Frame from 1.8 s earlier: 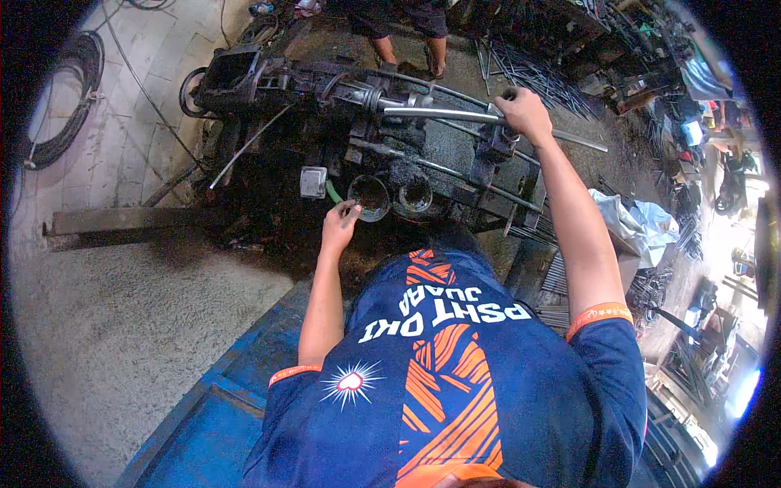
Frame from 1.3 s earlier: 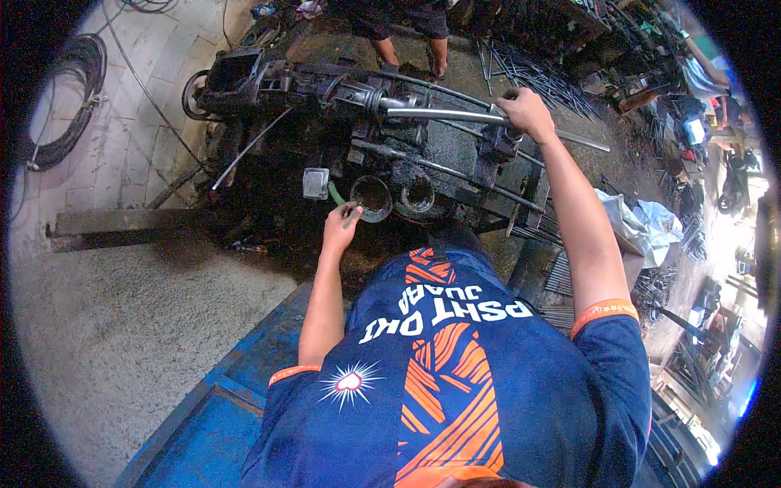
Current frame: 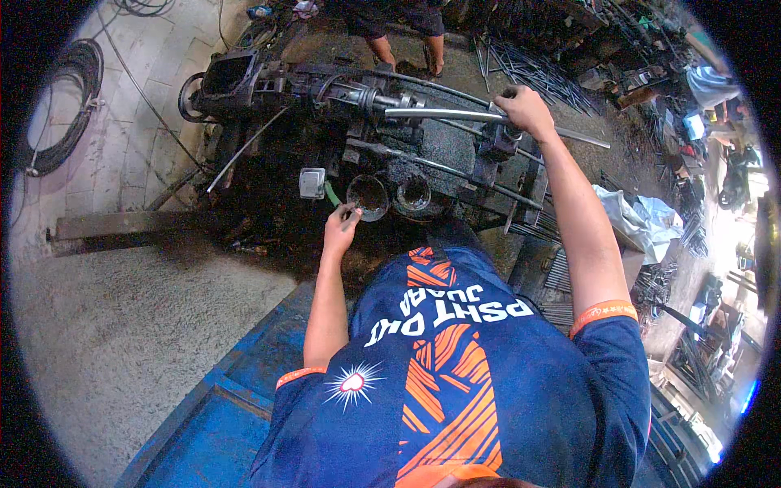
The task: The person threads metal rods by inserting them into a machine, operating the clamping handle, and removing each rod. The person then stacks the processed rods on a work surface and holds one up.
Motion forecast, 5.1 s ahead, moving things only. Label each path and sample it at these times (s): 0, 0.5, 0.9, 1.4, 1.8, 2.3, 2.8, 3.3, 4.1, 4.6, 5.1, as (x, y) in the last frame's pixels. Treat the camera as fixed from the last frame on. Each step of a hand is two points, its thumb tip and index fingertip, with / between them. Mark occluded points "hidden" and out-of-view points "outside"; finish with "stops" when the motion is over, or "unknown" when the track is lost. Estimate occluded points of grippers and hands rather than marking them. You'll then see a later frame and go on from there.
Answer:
long steel clamping handle: (497, 118) (499, 118) (500, 119) (501, 119) (506, 122) (509, 122) (555, 137) (591, 158) (605, 142) (600, 161) (600, 161)
threaded metal rod: hidden hidden hidden hidden hidden hidden (498, 142) (498, 142) (522, 152) (532, 163) (571, 213)
sliding vise carriage: (498, 143) (501, 143) (503, 143) (502, 144) (499, 151) (504, 144) (517, 155) (551, 167) (557, 159) stops
left hand: (358, 210)/(353, 205) (359, 210)/(355, 205) (359, 209)/(354, 204) (353, 204)/(336, 194) (359, 208)/(334, 195) (346, 166)/(334, 163) (426, 115)/(419, 114) (473, 138)/(462, 131) (582, 135)/(574, 140) (502, 151)/(457, 132) (590, 241)/(583, 231)
right hand: (496, 100)/(507, 98) (499, 100)/(507, 96) (501, 102)/(508, 98) (501, 97)/(510, 95) (494, 133)/(508, 114) (573, 144)/(573, 132) (575, 146)/(577, 140) (602, 158)/(604, 158) (550, 187)/(546, 185) (549, 199)/(544, 195) (570, 235)/(561, 239)

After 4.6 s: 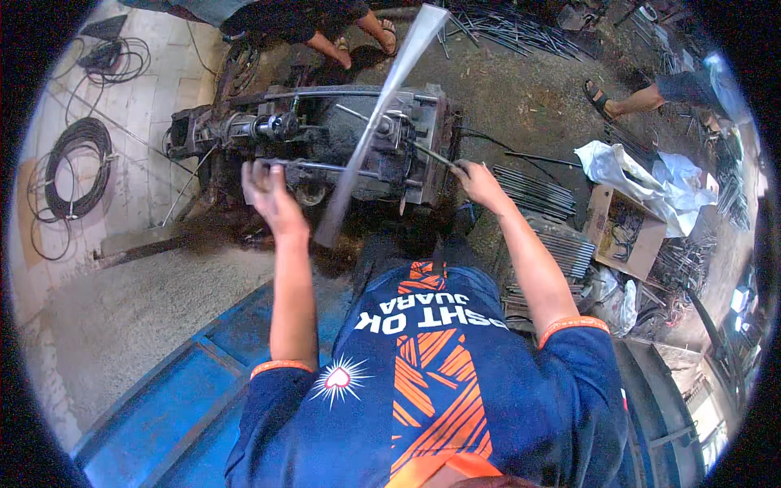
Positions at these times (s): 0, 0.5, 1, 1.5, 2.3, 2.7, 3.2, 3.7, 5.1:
long steel clamping handle: (381, 110) (381, 110) (381, 110) (381, 110) (381, 110) (381, 110) (381, 110) (381, 110) (324, 133)
threaded metal rod: (403, 137) (453, 184) (472, 177) (495, 195) (505, 142) (488, 153) (479, 151) (435, 138) (406, 129)
left hand: (275, 164)/(248, 161) (464, 219)/(459, 206) (467, 219)/(446, 221) (485, 180)/(484, 193) (452, 160)/(449, 138) (332, 208)/(330, 199) (350, 179)/(347, 172) (359, 129)/(367, 133) (345, 115)/(349, 117)
right hand: (454, 169)/(456, 165) (481, 209)/(472, 215) (518, 213)/(512, 216) (514, 250)/(508, 260) (492, 141)/(488, 138) (486, 146)/(485, 144) (468, 145)/(468, 143) (430, 135)/(425, 135) (340, 187)/(348, 190)

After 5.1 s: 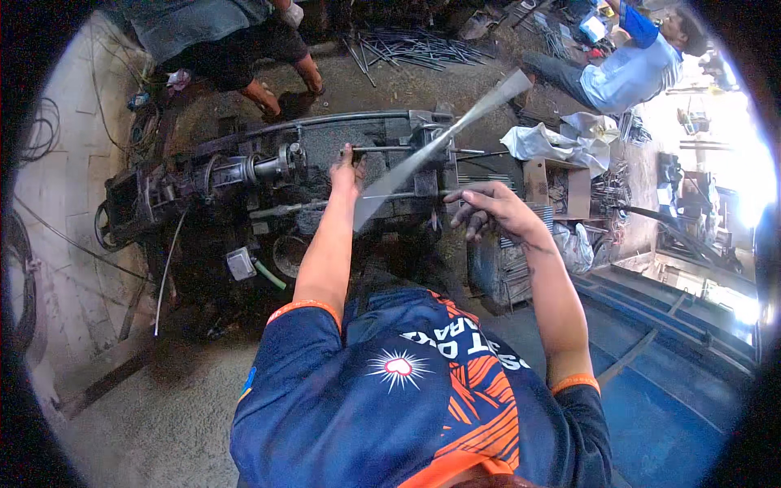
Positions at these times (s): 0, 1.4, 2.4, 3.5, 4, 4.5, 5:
long steel clamping handle: (442, 140) (425, 130) (421, 128) (423, 131) (409, 132) (419, 141) (416, 141)
left hand: (346, 145)/(349, 146) (396, 210)/(381, 191) (385, 223)/(369, 224) (354, 209)/(340, 198) (328, 163)/(327, 154) (341, 178)/(330, 170) (215, 269)/(204, 270)
right hand: (466, 193)/(449, 201) (413, 88)/(418, 78) (423, 70)/(423, 71) (451, 78)/(455, 81) (482, 100)/(486, 102) (346, 170)/(351, 156) (241, 245)/(242, 233)

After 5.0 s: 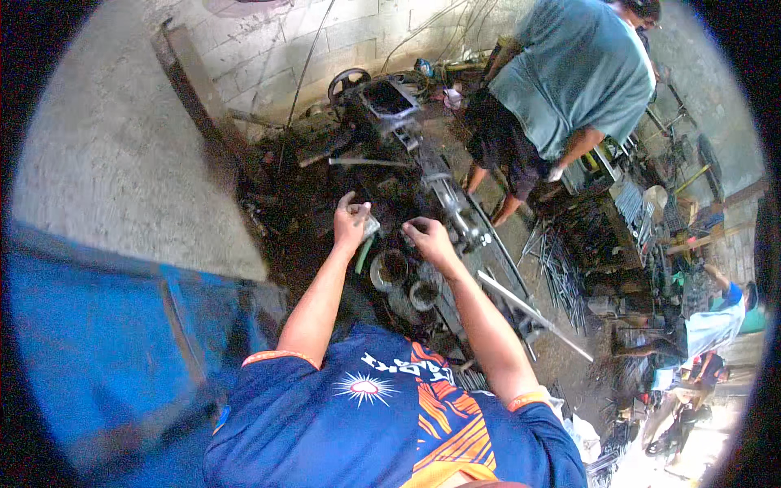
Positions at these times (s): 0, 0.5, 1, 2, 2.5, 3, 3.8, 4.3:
long thin metal rod: (367, 162) (374, 162) (368, 111) (372, 118) (388, 84) (384, 116) (378, 177) (378, 173)
left hand: (369, 205)/(360, 195) (351, 154)/(356, 148) (366, 77)/(368, 75) (371, 92)/(375, 82) (373, 86)/(377, 80) (374, 95)/(379, 87) (382, 156)/(388, 155) (394, 182)/(402, 181)
right hand: (406, 224)/(408, 221) (392, 173)/(389, 171) (381, 134)/(391, 131) (377, 142)/(385, 144) (399, 122)/(401, 126) (390, 93)/(392, 97) (384, 199)/(393, 202) (390, 185)/(396, 185)

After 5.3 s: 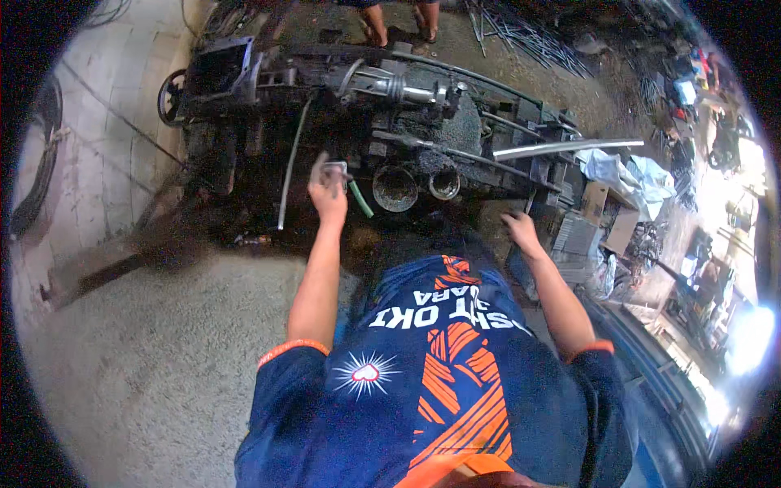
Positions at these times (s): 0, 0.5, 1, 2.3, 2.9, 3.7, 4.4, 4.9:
long steel clamping handle: (569, 146) (569, 146) (569, 146) (569, 146) (579, 133) (567, 136) (555, 131) (551, 132)
sliding vise carriage: (544, 144) (550, 139) (547, 141) (529, 145) (508, 136) (525, 134) (519, 134) (525, 138)
small oil brush: hidden hidden hidden hidden hidden (495, 203) (466, 128) (460, 132)
left hand: (337, 171)/(328, 159) (362, 168)/(360, 163) (388, 51)/(380, 60) (392, 45)/(389, 54) (471, 97)/(456, 92) (474, 130)/(455, 127) (465, 145)/(447, 136) (470, 147)/(456, 143)
right hand: (499, 210)/(499, 211) (577, 139)/(574, 131) (561, 132)/(551, 127) (544, 125)/(532, 124) (524, 185)/(526, 181) (505, 213)/(502, 212) (471, 140)/(467, 138) (467, 146)/(464, 143)

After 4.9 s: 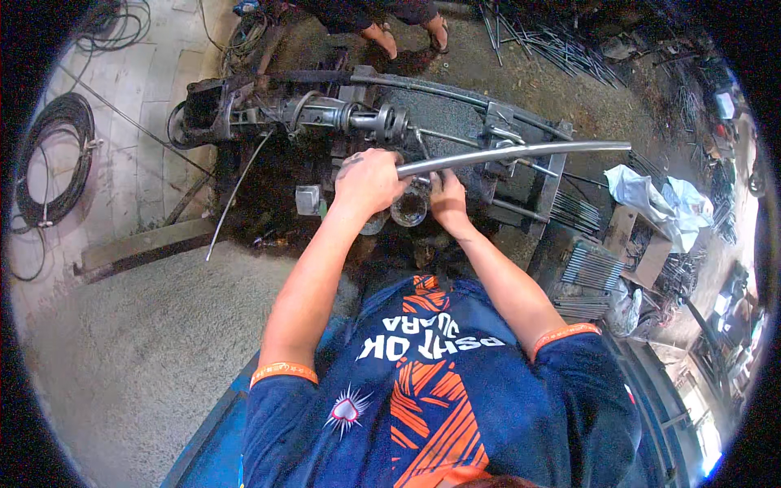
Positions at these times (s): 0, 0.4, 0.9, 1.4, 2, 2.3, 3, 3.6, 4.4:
long steel clamping handle: (503, 152) (504, 151) (503, 151) (503, 151) (501, 151) (500, 149) (497, 146) (486, 143) (489, 122)
small oil brush: (426, 154) (423, 153) (427, 150) (430, 153) (432, 156) (439, 190) (458, 221) hidden hidden
left hand: (406, 176)/(395, 171) (405, 175)/(394, 170) (403, 173)/(394, 170) (401, 174)/(393, 168) (397, 172)/(391, 167) (397, 172)/(390, 168) (401, 172)/(391, 164) (421, 223)/(412, 201) (353, 223)/(337, 210)
right hand: (431, 170)/(433, 165) (430, 173)/(432, 172) (434, 168)/(433, 169) (436, 172)/(436, 171) (440, 181)/(439, 178) (445, 203)/(445, 200) (473, 237)/(476, 228) (490, 229)/(493, 215) (473, 113)/(492, 118)

